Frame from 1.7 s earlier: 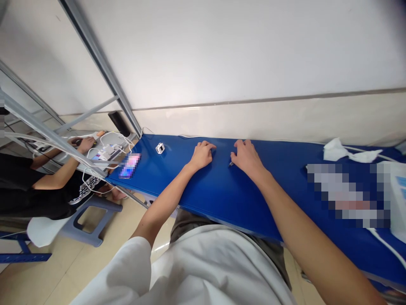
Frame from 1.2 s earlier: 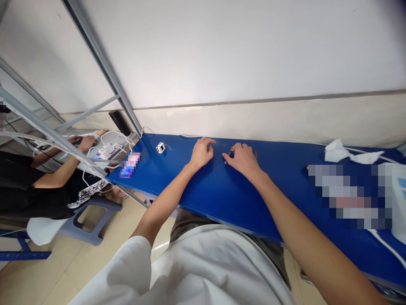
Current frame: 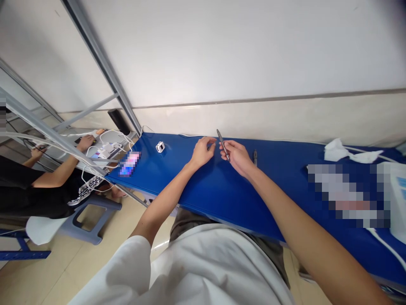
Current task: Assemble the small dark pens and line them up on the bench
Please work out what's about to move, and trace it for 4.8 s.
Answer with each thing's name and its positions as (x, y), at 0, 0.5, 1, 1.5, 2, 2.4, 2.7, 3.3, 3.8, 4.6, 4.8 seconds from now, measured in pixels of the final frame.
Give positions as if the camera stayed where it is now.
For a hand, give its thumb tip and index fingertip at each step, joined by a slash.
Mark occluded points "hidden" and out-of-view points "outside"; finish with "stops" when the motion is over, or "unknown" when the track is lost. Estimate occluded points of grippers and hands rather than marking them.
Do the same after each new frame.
small dark pen: (223, 145) (218, 148) (215, 148) (217, 146) (218, 147) (218, 145) (219, 142) (213, 140) (210, 139) (214, 139) (218, 142)
left hand: (214, 144)/(218, 141) (214, 135)/(221, 134) (215, 135)/(214, 141) (217, 137)/(215, 139) (217, 137)/(216, 138) (218, 136)/(216, 141) (219, 138)/(218, 137) (212, 133)/(208, 135) (207, 129)/(205, 131) (218, 136)/(216, 139) (222, 140)/(218, 144)
right hand: (221, 142)/(221, 145) (216, 144)/(216, 153) (214, 146)/(215, 155) (217, 143)/(215, 153) (218, 142)/(216, 152) (214, 147)/(221, 151) (218, 143)/(220, 150) (215, 145)/(219, 150) (215, 146)/(217, 150) (217, 144)/(219, 148) (218, 144)/(220, 148)

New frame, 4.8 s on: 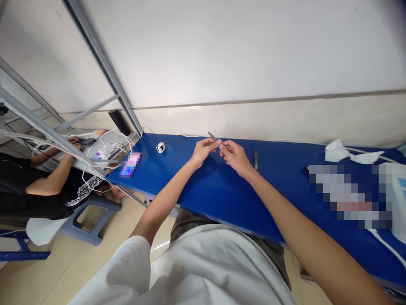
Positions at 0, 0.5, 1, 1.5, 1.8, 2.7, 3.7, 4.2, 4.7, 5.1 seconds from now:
small dark pen: (218, 142) (220, 141) (219, 140) (211, 136) (214, 138) (223, 143) stops
left hand: (222, 140)/(218, 145) (224, 143)/(221, 144) (223, 143)/(221, 144) (215, 134)/(215, 139) (219, 137)/(217, 142) (227, 146)/(225, 148) (220, 138)/(219, 140) stops

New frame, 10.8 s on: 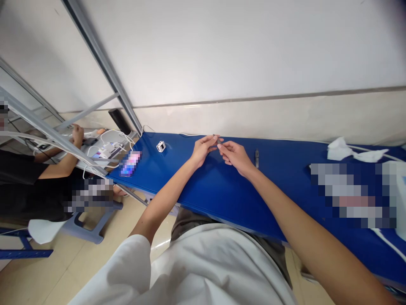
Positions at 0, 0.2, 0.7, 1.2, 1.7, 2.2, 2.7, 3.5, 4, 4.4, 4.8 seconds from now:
small dark pen: (219, 145) (219, 145) (219, 146) (221, 149) (222, 149) (228, 137) (242, 146) (244, 150) (245, 150) (239, 146) (221, 150)
left hand: (219, 136)/(220, 137) (219, 136)/(220, 139) (219, 136)/(221, 137) (219, 135)/(221, 136) (218, 135)/(221, 135) (215, 134)/(216, 135) (210, 131)/(214, 136) (211, 131)/(214, 137) (214, 131)/(216, 138) (231, 147)/(229, 147) (218, 139)/(216, 138)
right hand: (217, 145)/(222, 149) (216, 145)/(223, 148) (217, 145)/(222, 150) (219, 143)/(217, 149) (219, 143)/(218, 149) (234, 133)/(236, 137) (251, 123)/(245, 137) (260, 126)/(256, 144) (250, 128)/(254, 146) (254, 127)/(251, 144) (215, 147)/(215, 152)

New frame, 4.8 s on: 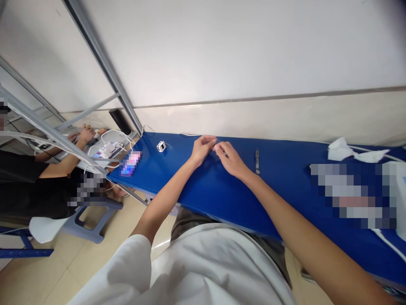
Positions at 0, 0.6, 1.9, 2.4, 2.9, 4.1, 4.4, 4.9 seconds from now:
small dark pen: (221, 150) (210, 161) hidden hidden hidden hidden hidden hidden
small dark pen: (257, 161) (257, 161) (257, 161) hidden hidden (228, 146) stops
left hand: (219, 139)/(216, 138) (224, 140)/(224, 144) (223, 143)/(218, 155) (220, 147)/(218, 151) (211, 150)/(218, 149) (217, 147)/(220, 146) (217, 147)/(221, 146) (222, 142)/(225, 143)
right hand: (215, 147)/(216, 152) (203, 170)/(210, 161) (207, 166)/(205, 157) (231, 152)/(232, 145) (237, 153)/(239, 145) (227, 146)/(228, 147) (228, 137)/(227, 141) (224, 140)/(224, 145)

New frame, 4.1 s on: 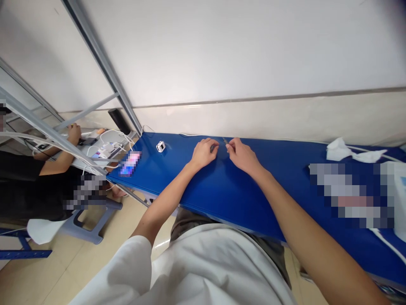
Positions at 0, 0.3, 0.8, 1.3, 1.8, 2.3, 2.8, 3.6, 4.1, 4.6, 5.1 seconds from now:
small dark pen: (228, 146) (228, 146) (226, 148) (223, 151) (218, 148) (219, 146) (219, 146) (217, 145) (217, 147) (217, 144) (216, 142)
left hand: (217, 147)/(220, 146) (217, 147)/(221, 147) (222, 143)/(224, 143) (218, 137)/(216, 139) (212, 135)/(214, 134) (216, 135)/(217, 135) (217, 135)/(216, 137) (217, 135)/(215, 139) (217, 135)/(212, 140) (217, 135)/(218, 136) (214, 133)/(214, 134)
right hand: (226, 146)/(228, 147) (228, 137)/(226, 141) (223, 140)/(224, 145) (220, 142)/(221, 149) (215, 146)/(215, 153) (217, 144)/(218, 151) (219, 141)/(217, 152) (218, 142)/(217, 153) (216, 145)/(219, 156) (219, 142)/(220, 154) (218, 142)/(223, 155)

